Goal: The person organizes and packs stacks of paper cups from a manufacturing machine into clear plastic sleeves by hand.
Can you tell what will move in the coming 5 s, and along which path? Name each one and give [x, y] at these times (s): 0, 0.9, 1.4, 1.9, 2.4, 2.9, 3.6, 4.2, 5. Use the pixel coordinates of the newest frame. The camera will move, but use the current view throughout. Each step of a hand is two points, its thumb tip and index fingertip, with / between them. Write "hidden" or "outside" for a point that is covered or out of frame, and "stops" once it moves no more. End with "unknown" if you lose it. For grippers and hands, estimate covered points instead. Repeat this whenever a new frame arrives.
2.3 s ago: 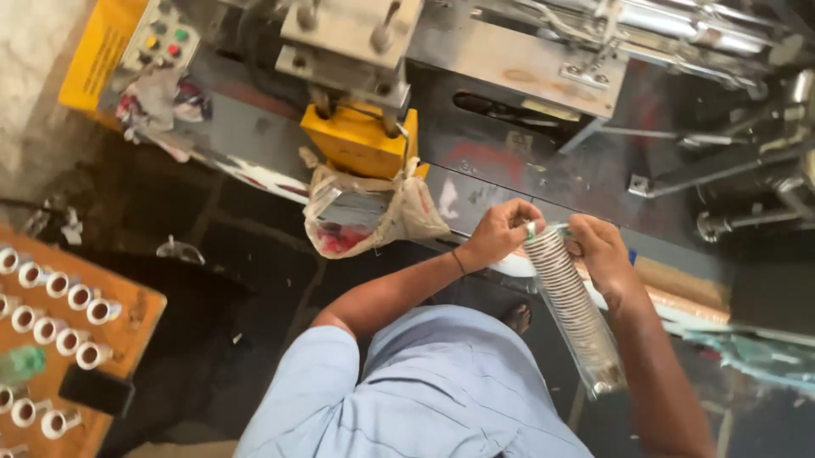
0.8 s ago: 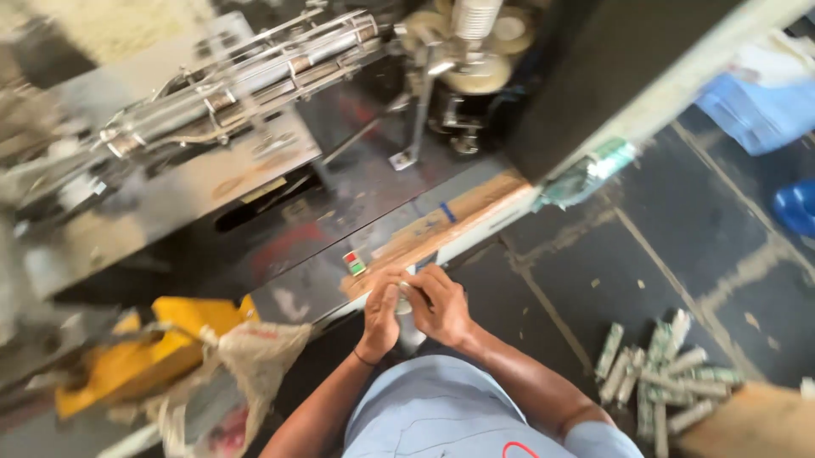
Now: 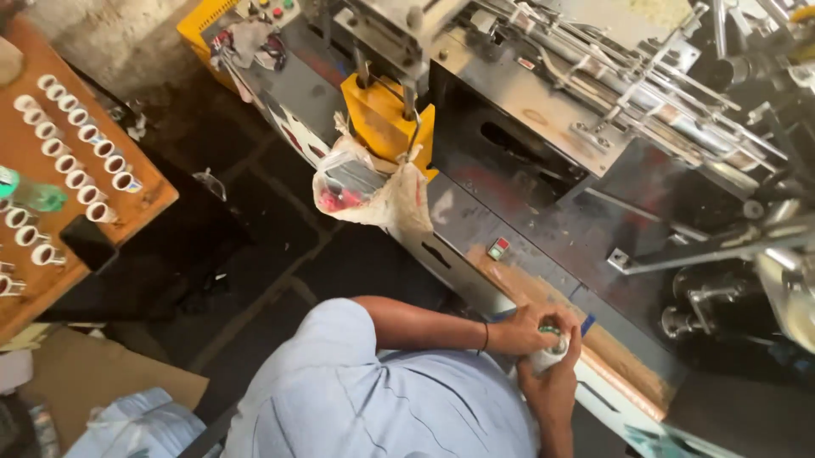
sleeved stack of paper cups: [548, 347] outside hidden hidden hidden hidden hidden hidden hidden
left hand: [555, 344]/[565, 335] outside outside outside [640, 439]/[641, 431] [563, 427]/[567, 419] [541, 446]/[540, 443] [541, 389]/[531, 391] [531, 330]/[502, 348]
right hand: [522, 359]/[583, 330] outside outside outside outside outside [555, 362]/[563, 365] [554, 293]/[553, 297] [614, 369]/[615, 367]

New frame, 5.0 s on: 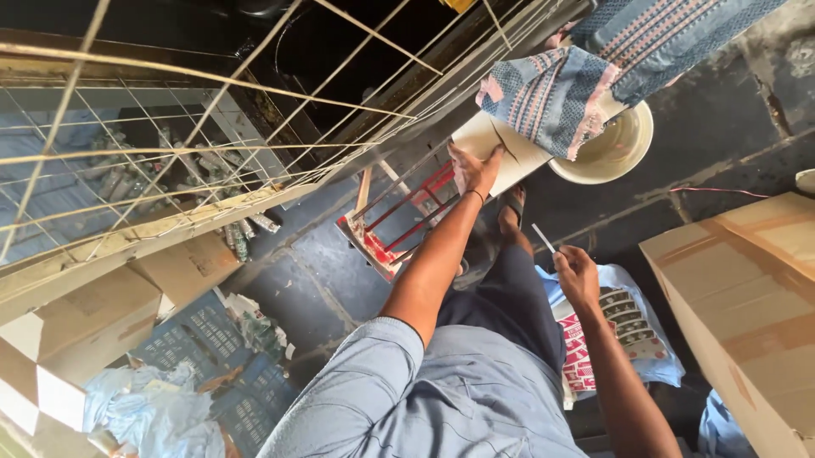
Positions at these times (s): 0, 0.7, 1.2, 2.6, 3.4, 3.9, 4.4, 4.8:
stack of white paper cup blanks: [494, 153] [471, 244] [436, 283] outside hidden hidden hidden hidden
left hand: [505, 146]/[453, 143] [465, 245]/[449, 219] [429, 293]/[431, 240] outside unknown
right hand: [558, 253]/[564, 248] [525, 287]/[536, 277] [442, 319]/[459, 287] outside unknown

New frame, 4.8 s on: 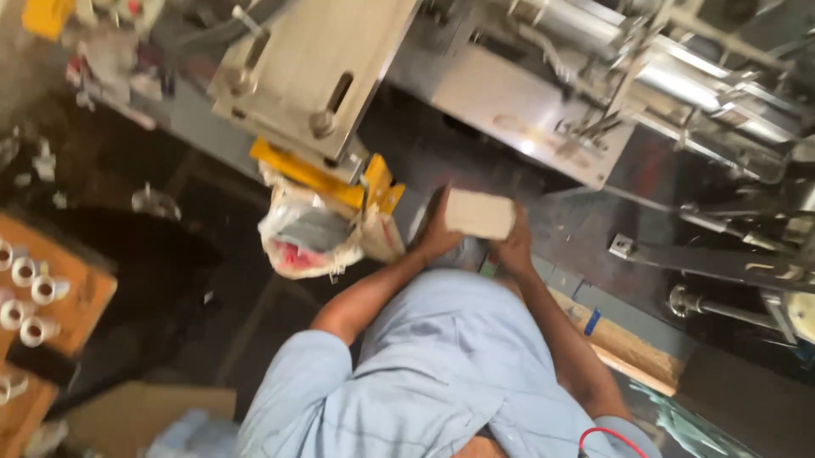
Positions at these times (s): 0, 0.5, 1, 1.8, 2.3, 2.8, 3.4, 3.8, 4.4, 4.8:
stack of white paper cup blanks: [479, 214] [481, 226] [480, 225] [478, 250] [376, 310] [195, 271] [150, 180] [110, 74] outside outside
left hand: [465, 231]/[448, 187] [450, 237]/[460, 195] [459, 245]/[460, 206] [446, 255]/[449, 219] [345, 325]/[374, 298] [178, 277]/[194, 259] [109, 174]/[131, 161] [61, 54]/[101, 39] outside outside
right hand: [490, 238]/[513, 203] [498, 252]/[511, 213] [495, 256]/[501, 203] [504, 272]/[514, 228] [420, 314]/[420, 313] [214, 294]/[226, 257] [183, 199]/[197, 195] [123, 116]/[152, 103] outside outside

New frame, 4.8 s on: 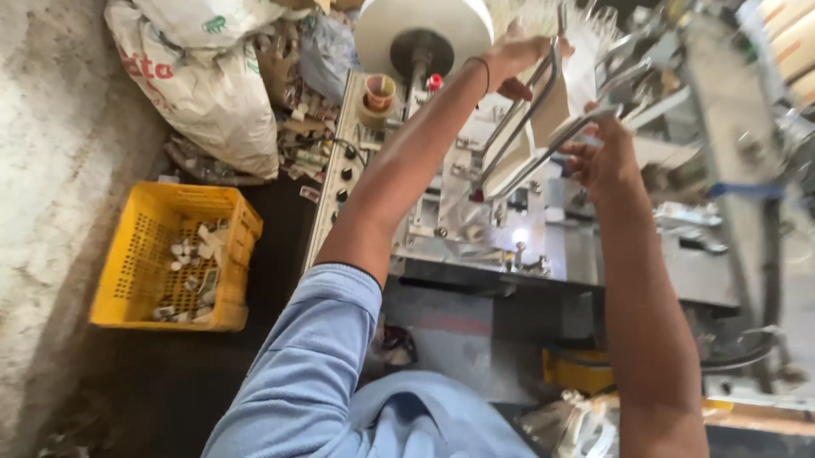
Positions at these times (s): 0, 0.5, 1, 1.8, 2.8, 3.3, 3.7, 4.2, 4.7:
stack of white paper cup blanks: [569, 87] [569, 85] [555, 102] [525, 83] [525, 83] [525, 83] hidden hidden hidden
left hand: [565, 52]/[509, 19] [564, 55]/[516, 27] [522, 39]/[506, 46] [476, 46]/[485, 71] [445, 115]/[449, 111] [480, 380]/[477, 379] outside outside outside/[780, 430]
right hand: [595, 107]/[583, 127] [587, 110]/[576, 130] [476, 341]/[485, 332] [470, 356]/[474, 357] [459, 355]/[463, 356] [454, 372]/[460, 367] outside/[543, 456] outside outside

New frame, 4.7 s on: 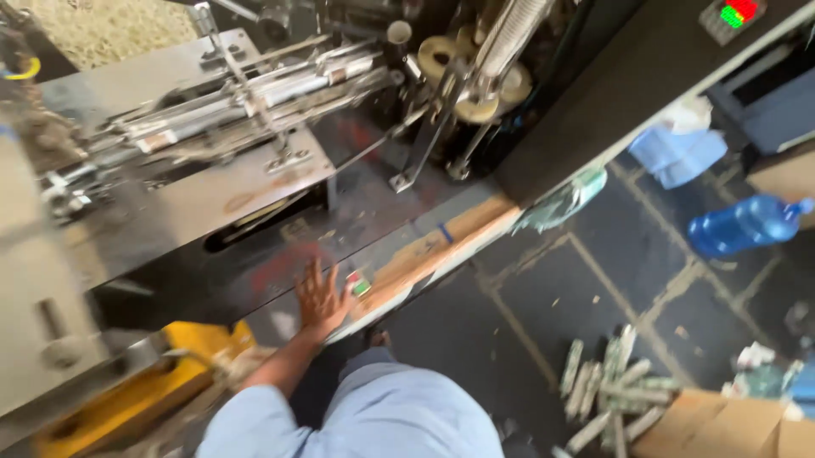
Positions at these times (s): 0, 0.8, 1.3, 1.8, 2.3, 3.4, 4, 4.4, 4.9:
stack of nested paper cups: [509, 36] [509, 36] [509, 36] [520, 13] outside [438, 247] [426, 247] [426, 243] [437, 254]
single white paper cup: hidden hidden hidden hidden hidden hidden hidden [459, 238] [440, 185]
left hand: [350, 286]/[334, 262] [362, 268]/[342, 265] [374, 267]/[343, 269] [370, 263]/[348, 268] [399, 185]/[386, 164] [487, 222]/[478, 194] [489, 218]/[479, 193] [494, 217]/[481, 193] [470, 238]/[461, 213]
right hand: [473, 448]/[478, 444] [481, 213]/[478, 213] [561, 102]/[584, 83] [530, 51]/[544, 11] outside [501, 228]/[488, 206] [551, 245]/[550, 249] [487, 209]/[486, 212] [562, 222]/[562, 222]

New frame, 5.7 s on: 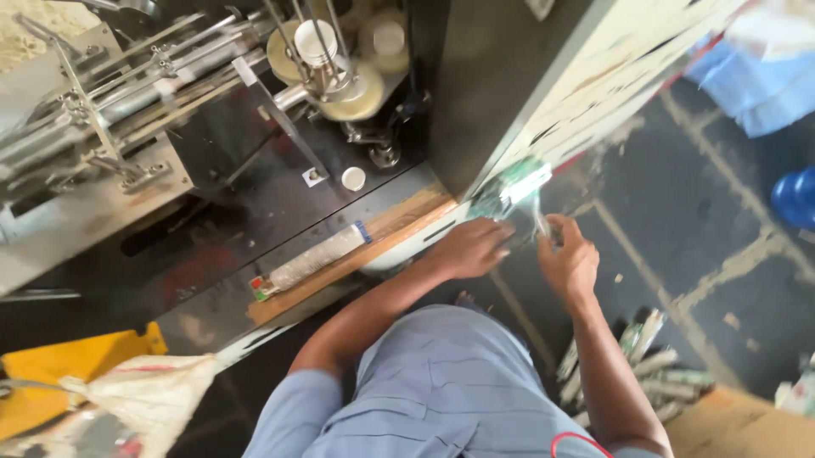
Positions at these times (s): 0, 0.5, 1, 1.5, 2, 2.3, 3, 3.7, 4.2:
stack of nested paper cups: [316, 258] [316, 258] [316, 258] [316, 258] [316, 258] [292, 244] [206, 262] [277, 239] [290, 271]
clear plastic sleeve with green print: [540, 219] [787, 196] [499, 256] [407, 277] [294, 306] [263, 310] [155, 303] [247, 263] [258, 290]
left hand: [503, 253]/[507, 231] [552, 198]/[550, 161] [480, 244]/[478, 242] [378, 251]/[381, 243] [260, 277]/[271, 268] [239, 302]/[231, 291] [144, 287]/[117, 269] [217, 257]/[224, 254] [243, 250]/[247, 249]
right hand: [541, 233]/[550, 219] [663, 241]/[661, 237] [489, 232]/[495, 234] [402, 238]/[409, 247] [264, 278]/[259, 265] [295, 248]/[279, 230] [157, 287]/[129, 258] [252, 248]/[249, 249] [245, 259]/[251, 262]

